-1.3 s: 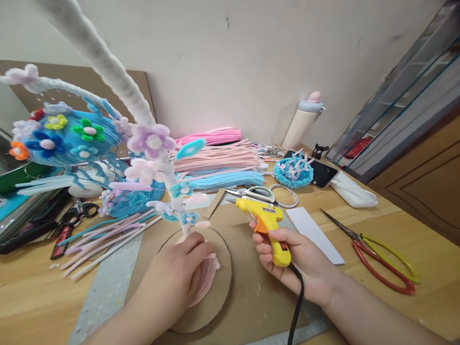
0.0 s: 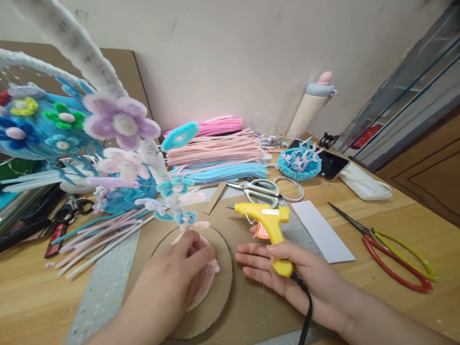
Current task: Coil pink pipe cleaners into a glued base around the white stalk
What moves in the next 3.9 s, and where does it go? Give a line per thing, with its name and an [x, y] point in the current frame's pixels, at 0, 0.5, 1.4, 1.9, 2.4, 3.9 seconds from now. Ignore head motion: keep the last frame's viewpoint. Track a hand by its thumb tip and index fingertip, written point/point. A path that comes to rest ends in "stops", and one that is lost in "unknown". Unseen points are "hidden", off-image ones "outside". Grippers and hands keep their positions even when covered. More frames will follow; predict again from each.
yellow hot glue gun: [269, 221] [266, 223] [273, 217] [268, 257] [263, 261] [269, 271]
right hand: [264, 246]/[249, 241] [262, 251]/[241, 246] [270, 254]/[258, 232] [252, 265]/[258, 283] [248, 267]/[255, 284] [252, 283]/[245, 280]

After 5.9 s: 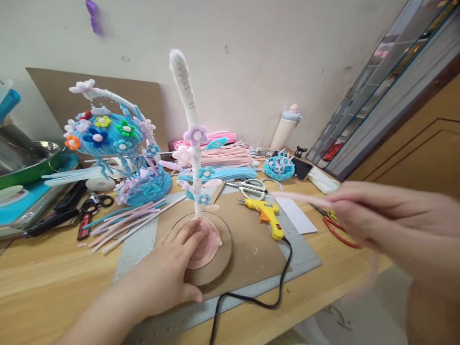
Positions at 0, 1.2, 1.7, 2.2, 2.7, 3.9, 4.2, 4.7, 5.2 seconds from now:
pink pipe cleaner: [345, 207] [224, 229] [222, 231] [222, 235] [221, 236] [221, 237] [220, 237] [220, 237] [224, 240]
flowered white stalk on round cardboard base: [198, 192] [181, 196] stops
left hand: [197, 294]/[208, 234] [214, 244]/[216, 234] [213, 243]/[216, 235] [214, 245]/[216, 237] [213, 244]/[215, 228] [214, 245]/[217, 234] stops
right hand: [328, 201]/[316, 206] [230, 230]/[229, 234] [232, 234]/[229, 237] [232, 238]/[229, 242] [233, 241]/[222, 244] stops

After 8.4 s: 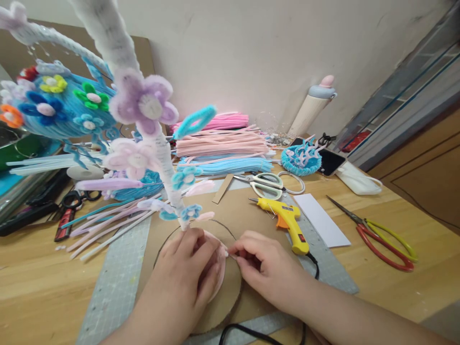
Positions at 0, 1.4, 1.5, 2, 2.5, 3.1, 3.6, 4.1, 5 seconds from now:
pink pipe cleaner: [229, 252] [235, 257] [236, 256] [309, 306] [299, 328] [228, 257] [229, 256] [229, 256] [235, 265]
left hand: [219, 262]/[226, 253] [219, 262]/[224, 250] [219, 262]/[224, 251] [219, 264]/[220, 258] [219, 261]/[221, 255] [218, 262]/[224, 254] [217, 261]/[225, 248] [210, 252]/[220, 249] [214, 256]/[228, 254]
right hand: [241, 259]/[228, 261] [244, 262]/[237, 262] [245, 258]/[232, 260] [234, 256]/[229, 256] [234, 265]/[225, 263] [237, 267]/[227, 277] [239, 267]/[227, 275] [239, 264]/[225, 265] [241, 262]/[232, 264]

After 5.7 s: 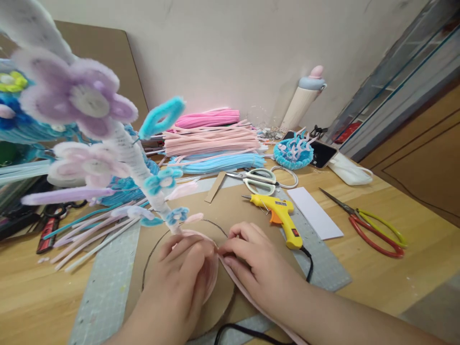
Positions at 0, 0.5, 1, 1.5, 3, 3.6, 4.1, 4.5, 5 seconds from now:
pink pipe cleaner: [252, 299] [254, 303] [258, 302] [248, 310] [241, 312] [239, 310] stops
left hand: [206, 262]/[222, 256] [208, 257]/[215, 247] stops
right hand: [230, 256]/[219, 259] [230, 255]/[222, 249] [230, 254]/[221, 261] [227, 255]/[217, 263] [227, 254]/[217, 264] [225, 255]/[221, 254] [222, 256]/[218, 250] [223, 255]/[216, 255] [223, 255]/[215, 255]

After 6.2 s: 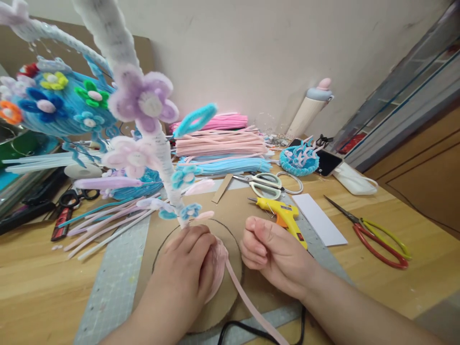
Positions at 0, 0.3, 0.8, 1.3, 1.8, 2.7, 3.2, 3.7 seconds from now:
pink pipe cleaner: [248, 303] [248, 303] [248, 303] outside hidden [234, 244] [259, 252] [282, 260]
flowered white stalk on round cardboard base: [175, 195] [173, 194] [175, 195] [176, 196] [177, 228] [138, 244] [130, 248] [137, 259]
left hand: [212, 252]/[219, 246] [213, 252]/[222, 245] [214, 253]/[222, 249] [218, 260]/[223, 254] outside/[256, 326] unknown
right hand: [253, 221]/[259, 242] [256, 214]/[266, 238] [257, 227]/[253, 234] outside outside [216, 218]/[209, 211] [214, 258]/[203, 228] [210, 253]/[198, 233]

